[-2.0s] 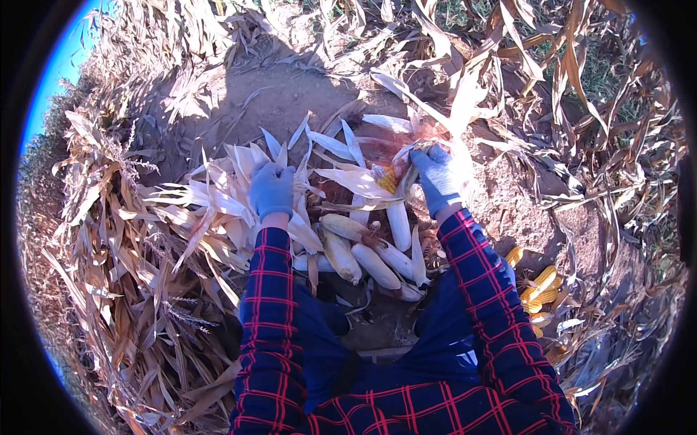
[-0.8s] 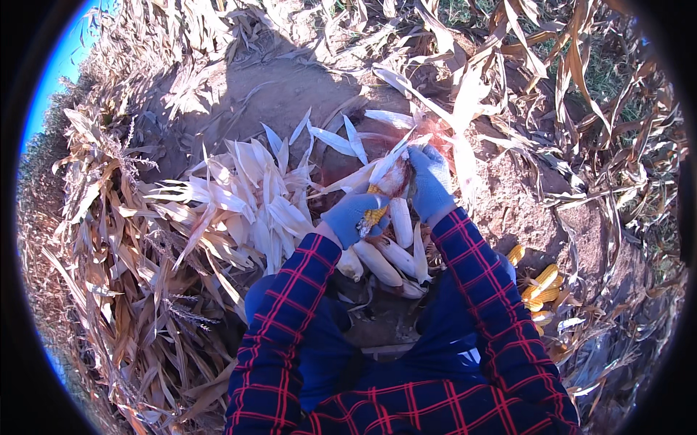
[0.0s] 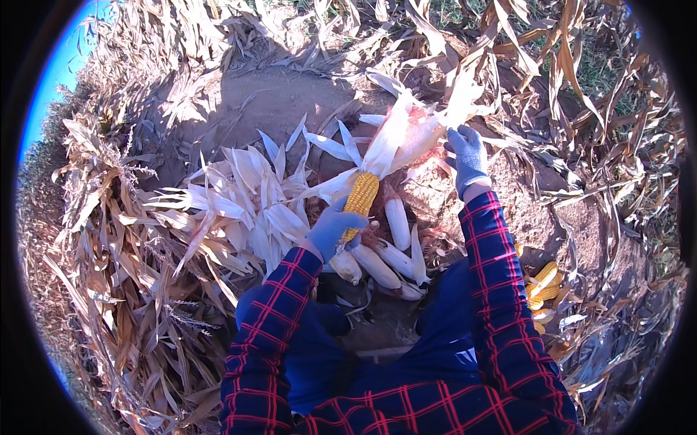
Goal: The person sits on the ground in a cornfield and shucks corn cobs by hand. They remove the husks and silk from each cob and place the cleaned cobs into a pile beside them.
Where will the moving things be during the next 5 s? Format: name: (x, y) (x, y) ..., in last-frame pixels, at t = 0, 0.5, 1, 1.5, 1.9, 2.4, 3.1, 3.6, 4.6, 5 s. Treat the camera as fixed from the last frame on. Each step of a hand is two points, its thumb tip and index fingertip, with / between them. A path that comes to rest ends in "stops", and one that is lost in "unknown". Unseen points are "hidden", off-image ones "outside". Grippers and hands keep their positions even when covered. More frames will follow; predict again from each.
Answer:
yellow corn cob: (358, 202) (374, 182) (366, 181) (365, 181) (378, 189) (385, 196) (382, 198) (374, 192) (404, 181) (390, 172)
large bunch of corn husks: hidden hidden hidden hidden (343, 169) (355, 174) (371, 163) (323, 143) (205, 167) (219, 187)
left hand: (364, 220)/(366, 205) (382, 199)/(380, 182) (349, 170)/(350, 170) (341, 173)/(348, 178) (336, 180)/(321, 156) (350, 198)/(337, 182) (360, 191)/(346, 181) (334, 160)/(339, 166) (220, 160)/(221, 161) (273, 151)/(293, 165)
right hand: (450, 129)/(453, 128) (364, 181)/(369, 187) (367, 203)/(373, 168) (362, 207)/(365, 177) (379, 204)/(384, 184) (394, 203)/(394, 192) (387, 205)/(386, 191) (380, 202)/(381, 180) (415, 195)/(412, 172) (391, 195)/(398, 164)

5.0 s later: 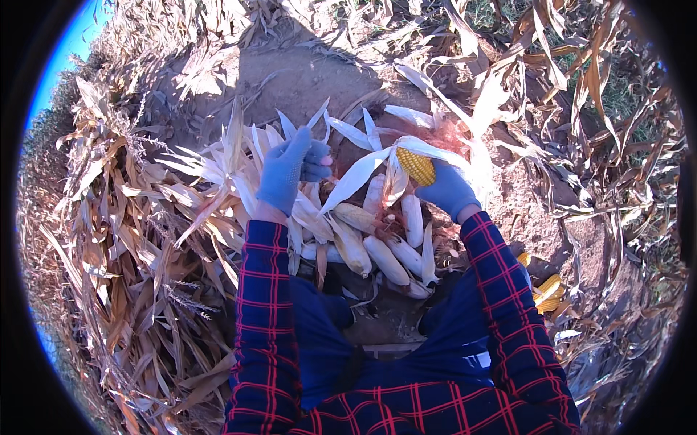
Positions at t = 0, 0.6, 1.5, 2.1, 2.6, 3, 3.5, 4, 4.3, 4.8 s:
yellow corn cob: (417, 167) (409, 166) (403, 174) (394, 203) (398, 199) (397, 201) (396, 200) (394, 203) (393, 199) (390, 183)
left hand: (302, 131)/(321, 147) (399, 171)/(402, 173) (353, 143)/(362, 152) (372, 166)/(358, 176) (361, 167)/(350, 156) (379, 176)/(374, 171) (381, 179)/(373, 164) (381, 173)/(380, 176) (367, 164)/(364, 167) (329, 139)/(342, 147)
right hand: (416, 191)/(425, 160) (397, 192)/(411, 164) (398, 200)/(410, 168) (412, 209)/(408, 190) (418, 205)/(412, 187) (411, 208)/(409, 191) (415, 202)/(410, 190) (412, 200)/(404, 184) (412, 197)/(405, 181) (411, 181)/(409, 171)

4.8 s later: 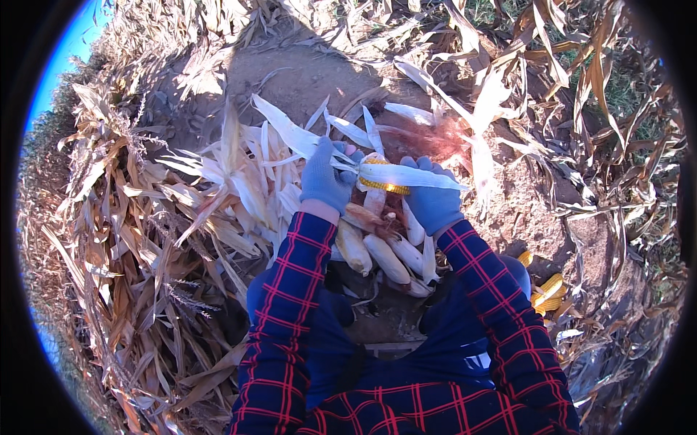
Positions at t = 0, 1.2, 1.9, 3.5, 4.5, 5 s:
yellow corn cob: (388, 182) (383, 185) (377, 183) (394, 164) (375, 190) (380, 179)
small bunch of white corn husks: hidden hidden hidden (371, 180) (323, 162) (318, 137)
left hand: (325, 138)/(339, 146) (281, 131)/(295, 142) (344, 149)/(355, 158) (296, 157)/(283, 168) (301, 156)/(302, 146) (327, 139)/(348, 143)
right hand: (408, 180)/(407, 169) (385, 208)/(395, 183) (396, 194)/(400, 178) (389, 189)/(406, 172) (376, 214)/(381, 204) (387, 201)/(397, 175)

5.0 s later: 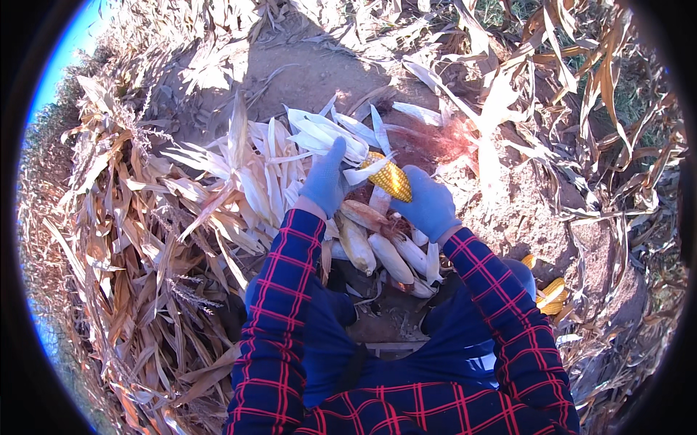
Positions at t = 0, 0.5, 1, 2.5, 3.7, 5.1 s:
yellow corn cob: (389, 178) (376, 186) (366, 192) (385, 183) (540, 218) (539, 272)
small bunch of white corn husks: (327, 135) (311, 136) (311, 123) (318, 140) (312, 206) hidden
left hand: (336, 137)/(357, 142) (317, 130)/(326, 142) (309, 121)/(319, 142) (320, 134)/(337, 156) (242, 146)/(246, 152) (305, 170)/(294, 159)
right hand: (395, 201)/(406, 175) (388, 203)/(391, 176) (359, 223)/(367, 199) (402, 195)/(405, 178) (526, 233)/(541, 232) (377, 210)/(382, 216)

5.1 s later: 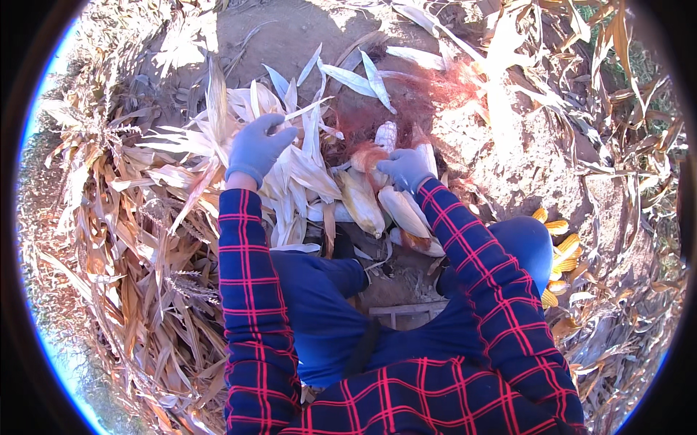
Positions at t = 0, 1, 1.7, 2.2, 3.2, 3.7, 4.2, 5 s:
corn ear with pale husk and reddish silk: (372, 165) (420, 133) (397, 138) (380, 121) (376, 117) (380, 105) (384, 105) (438, 106)
left hand: (294, 132)/(280, 121) (326, 120)/(309, 115) (401, 135)/(394, 118) (365, 96)/(371, 97) (344, 97)/(348, 105) (345, 84)/(354, 90) (345, 95)/(349, 97) (348, 92)/(358, 98)
right hand: (381, 166)/(386, 172) (420, 110)/(429, 124) (392, 109)/(401, 125) (392, 164)/(400, 122) (391, 157)/(404, 124) (386, 147)/(406, 111) (380, 136)/(401, 100) (479, 67)/(469, 77)

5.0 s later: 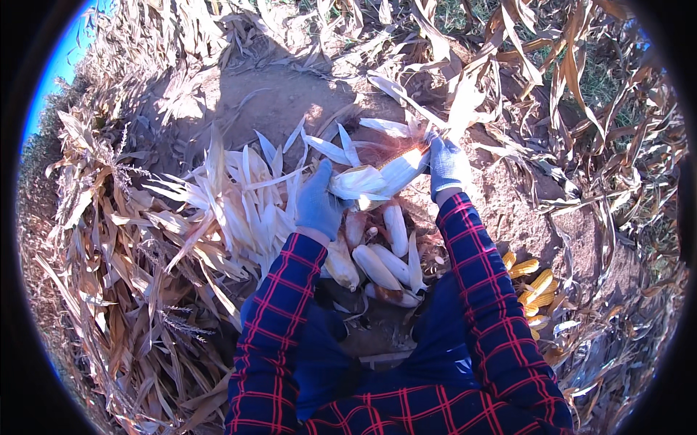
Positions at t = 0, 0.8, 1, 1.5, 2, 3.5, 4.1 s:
corn ear with pale husk and reddish silk: (399, 172) (403, 160) (399, 164) (381, 175) (373, 183) (345, 188) (368, 184)
left hand: (324, 164)/(332, 169) (270, 174)/(274, 176) (305, 166)/(310, 169) (351, 170)/(362, 180) (343, 166)/(366, 172) (357, 194)/(361, 198) (351, 172)/(358, 167)
right hand: (433, 134)/(426, 144) (447, 132)/(444, 140) (428, 135)/(425, 141) (408, 153)/(396, 155) (403, 158)/(395, 163) (420, 141)/(418, 146) (360, 203)/(366, 184)

